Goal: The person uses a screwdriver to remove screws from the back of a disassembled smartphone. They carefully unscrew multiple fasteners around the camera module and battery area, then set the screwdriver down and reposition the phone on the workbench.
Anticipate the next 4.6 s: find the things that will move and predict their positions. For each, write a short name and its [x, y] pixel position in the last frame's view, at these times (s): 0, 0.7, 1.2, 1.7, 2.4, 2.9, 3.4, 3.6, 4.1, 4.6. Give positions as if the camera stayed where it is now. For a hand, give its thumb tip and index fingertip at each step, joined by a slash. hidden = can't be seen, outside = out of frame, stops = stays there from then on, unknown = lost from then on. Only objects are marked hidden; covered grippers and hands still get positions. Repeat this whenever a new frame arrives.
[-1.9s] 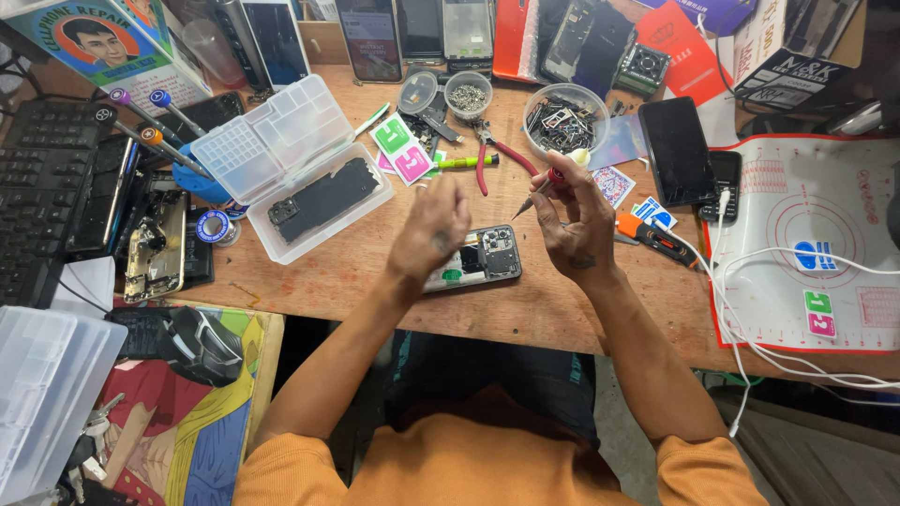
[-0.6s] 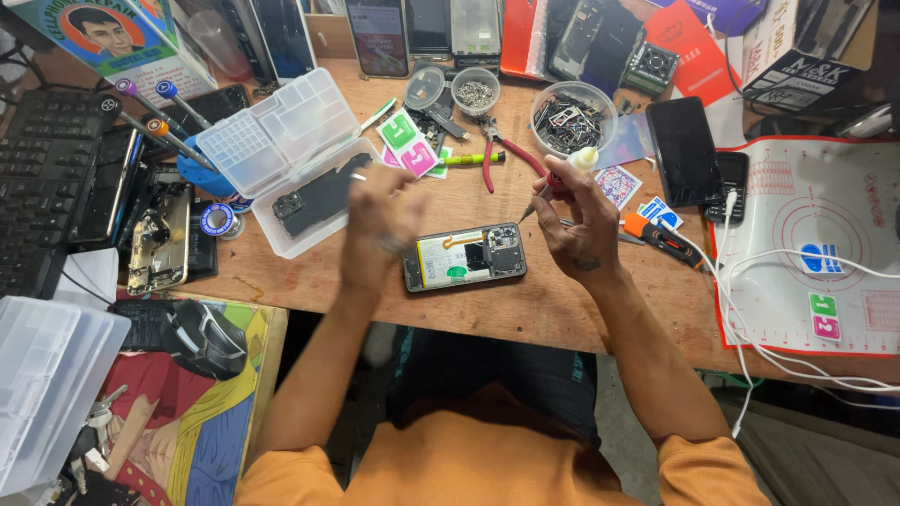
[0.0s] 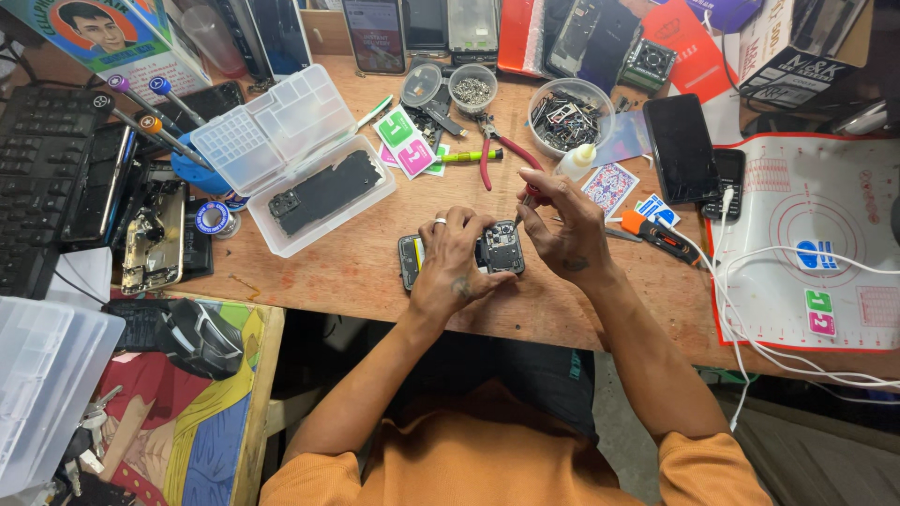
red precision screwdriver: [527, 204] [524, 212] [523, 213] [529, 208] [529, 203] [528, 209] [541, 201] [543, 202] stops
left hand: [515, 284]/[493, 223] [514, 281]/[493, 221] [515, 281]/[492, 222] [518, 281]/[494, 223] [516, 281]/[493, 223] [516, 280]/[493, 223] [513, 244]/[505, 227] [515, 235]/[510, 235] [504, 236]/[510, 219] [473, 202]/[477, 210]
right hand: [521, 205]/[525, 171] [518, 223]/[517, 190] [515, 226]/[521, 189] [525, 211]/[528, 178] [520, 212]/[526, 174] [517, 214]/[522, 179] [531, 208]/[545, 168] [533, 207]/[549, 166] [535, 205]/[554, 165] [539, 205]/[561, 163]

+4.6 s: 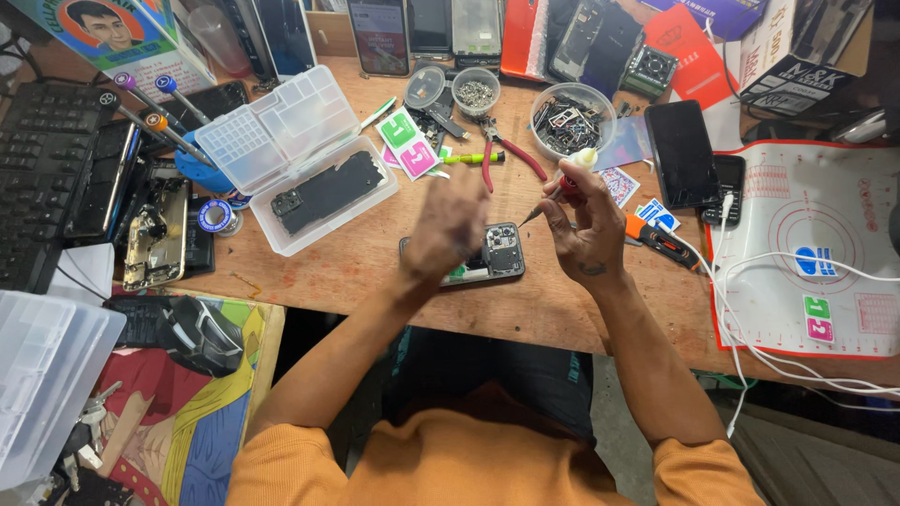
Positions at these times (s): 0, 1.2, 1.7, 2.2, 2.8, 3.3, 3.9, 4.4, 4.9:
red precision screwdriver: [550, 200] [526, 214] [505, 222] [495, 233] [498, 232] [500, 230] [501, 230] [503, 223] [512, 216]
left hand: [475, 202]/[478, 210] [506, 293]/[477, 226] [504, 290]/[477, 224] [511, 291]/[475, 225] [509, 292]/[477, 226] [510, 293]/[476, 227] [510, 290]/[475, 225] [507, 289]/[475, 227] [492, 259]/[480, 239]
right hand: [541, 206]/[562, 165] [514, 223]/[527, 185] [499, 229]/[509, 194] [493, 237]/[489, 209] [499, 232]/[496, 201] [500, 230]/[501, 200] [493, 236]/[496, 204] [500, 229]/[504, 191] [511, 222]/[518, 182]

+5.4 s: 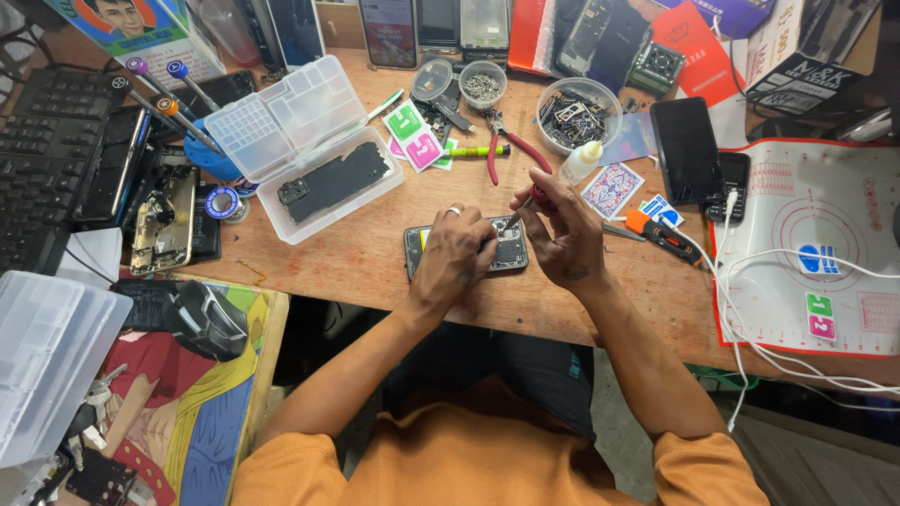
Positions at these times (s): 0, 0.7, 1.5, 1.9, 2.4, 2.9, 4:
opened smartphone with exposed battery: [465, 247] [465, 248] [463, 251] [463, 251] [462, 248] [454, 245] [445, 238]
red precision screwdriver: [525, 207] [527, 205] [525, 207] [524, 205] [521, 204] [522, 207] [502, 223]
left hand: [495, 239]/[488, 241] [489, 238]/[490, 233] [361, 169]/[358, 169] [360, 164]/[352, 172] [493, 275]/[477, 214] [498, 276]/[471, 217] [490, 270]/[464, 213]
right hand: [520, 211]/[531, 170] [523, 210]/[537, 168] [523, 209]/[534, 167] [522, 210]/[534, 167] [516, 216]/[528, 174] [518, 219]/[524, 182] [497, 236]/[500, 203]

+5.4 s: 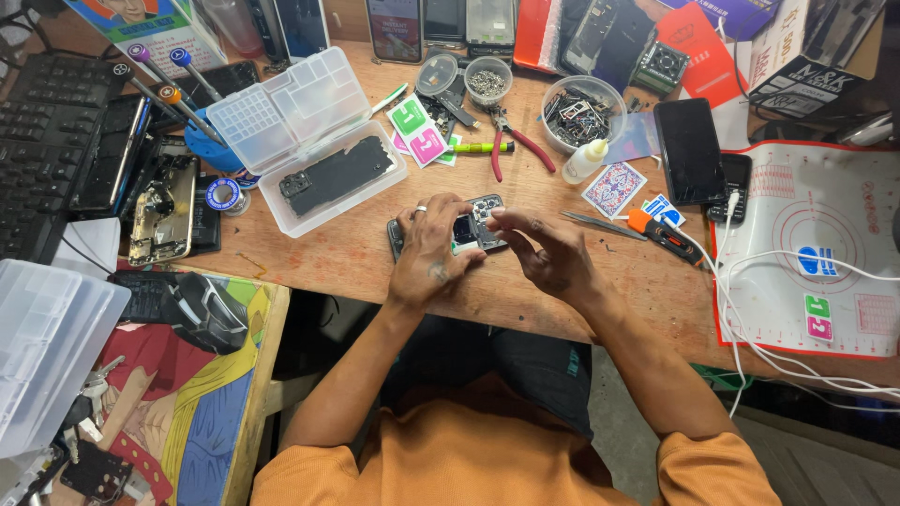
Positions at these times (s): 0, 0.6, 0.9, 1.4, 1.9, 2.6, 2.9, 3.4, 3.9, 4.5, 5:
red precision screwdriver: [502, 226] [513, 222] [512, 224] [514, 219] [518, 215] [536, 204] [536, 204] [531, 214] [523, 216] [514, 227] [514, 227]
left hand: [492, 261]/[467, 211] [491, 263]/[470, 212] [494, 266]/[473, 214] [507, 264]/[499, 238] [506, 262]/[498, 239] [434, 193]/[435, 189] [372, 171]/[378, 160] [508, 256]/[494, 216] stops
right hand: [498, 235]/[495, 207] [505, 233]/[515, 201] [502, 238]/[511, 202] [511, 228]/[512, 190] [514, 223]/[519, 185] [537, 210]/[549, 173] [535, 208]/[549, 170] [528, 215]/[535, 182] [517, 219]/[523, 189] [507, 236]/[511, 211] [511, 230]/[511, 205]

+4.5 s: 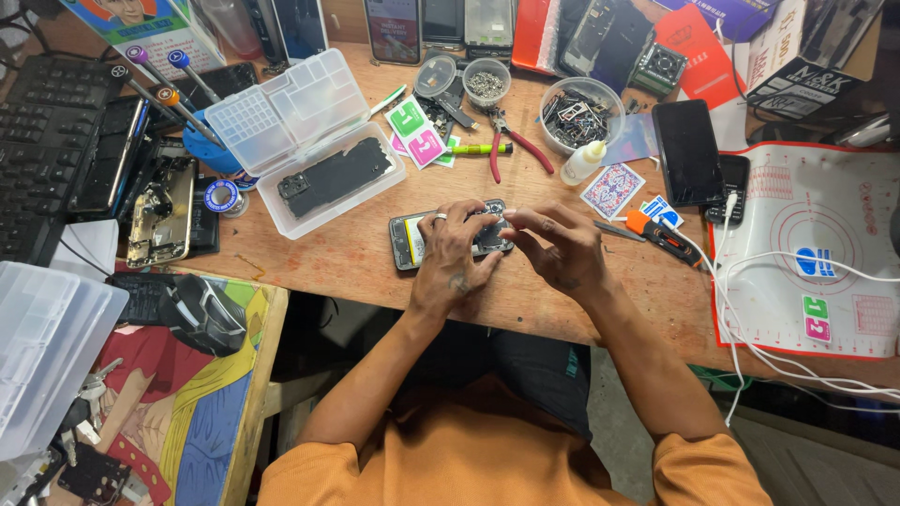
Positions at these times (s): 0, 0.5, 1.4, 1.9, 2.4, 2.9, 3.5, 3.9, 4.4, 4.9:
red precision screwdriver: [512, 228] [512, 228] [516, 222] [520, 215] [520, 215] [534, 206] [535, 207] [543, 204] stops
left hand: [501, 258]/[496, 219] [502, 256]/[497, 219] [506, 257]/[498, 232] [508, 255]/[501, 241] [510, 254]/[502, 242] [488, 232]/[488, 229] [375, 175]/[369, 161] [515, 241]/[510, 236] [511, 236]/[505, 233] [505, 242]/[501, 234]
right hand: [505, 236]/[509, 212] [509, 230]/[508, 206] [505, 234]/[514, 200] [516, 223]/[519, 188] [516, 220]/[522, 186] [537, 208]/[549, 175] [538, 207]/[549, 173] [547, 202]/[562, 169] stops

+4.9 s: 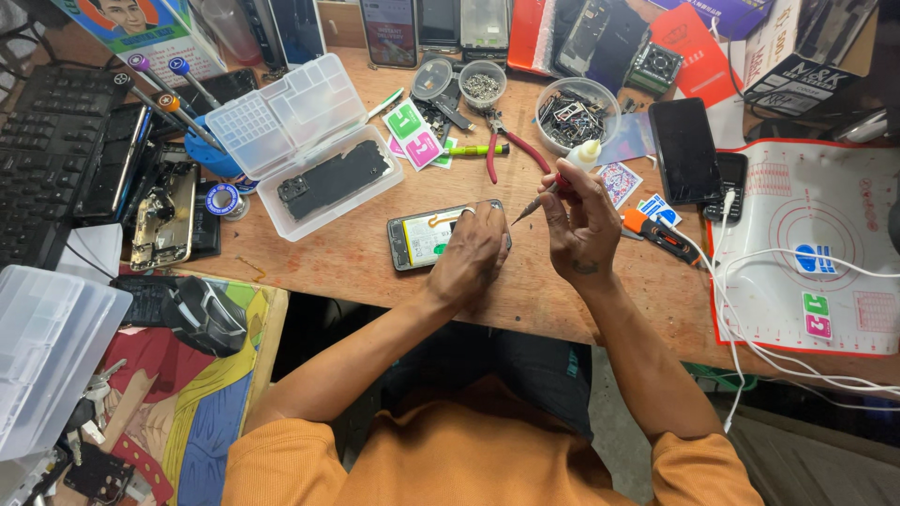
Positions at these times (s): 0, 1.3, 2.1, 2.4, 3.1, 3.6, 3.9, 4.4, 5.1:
opened smartphone with exposed battery: [450, 236] [450, 234] [454, 261] [452, 251] [468, 249] [451, 251] stops
red precision screwdriver: [543, 198] [543, 195] [517, 227] [488, 257] [527, 202] [549, 202] [528, 207] [516, 207] [502, 208]
left hand: [502, 239]/[498, 232] [466, 271]/[433, 209] [477, 269]/[421, 220] [454, 264]/[426, 238] [485, 288]/[465, 220] [509, 283]/[469, 226] [512, 282]/[485, 217] stops
right hand: [543, 197]/[560, 163] [543, 197]/[567, 156] [504, 241]/[510, 220] [470, 282]/[484, 240] [516, 218]/[517, 206] [532, 205]/[547, 180] [513, 211]/[537, 170] [503, 211]/[515, 170] [500, 214]/[499, 177]

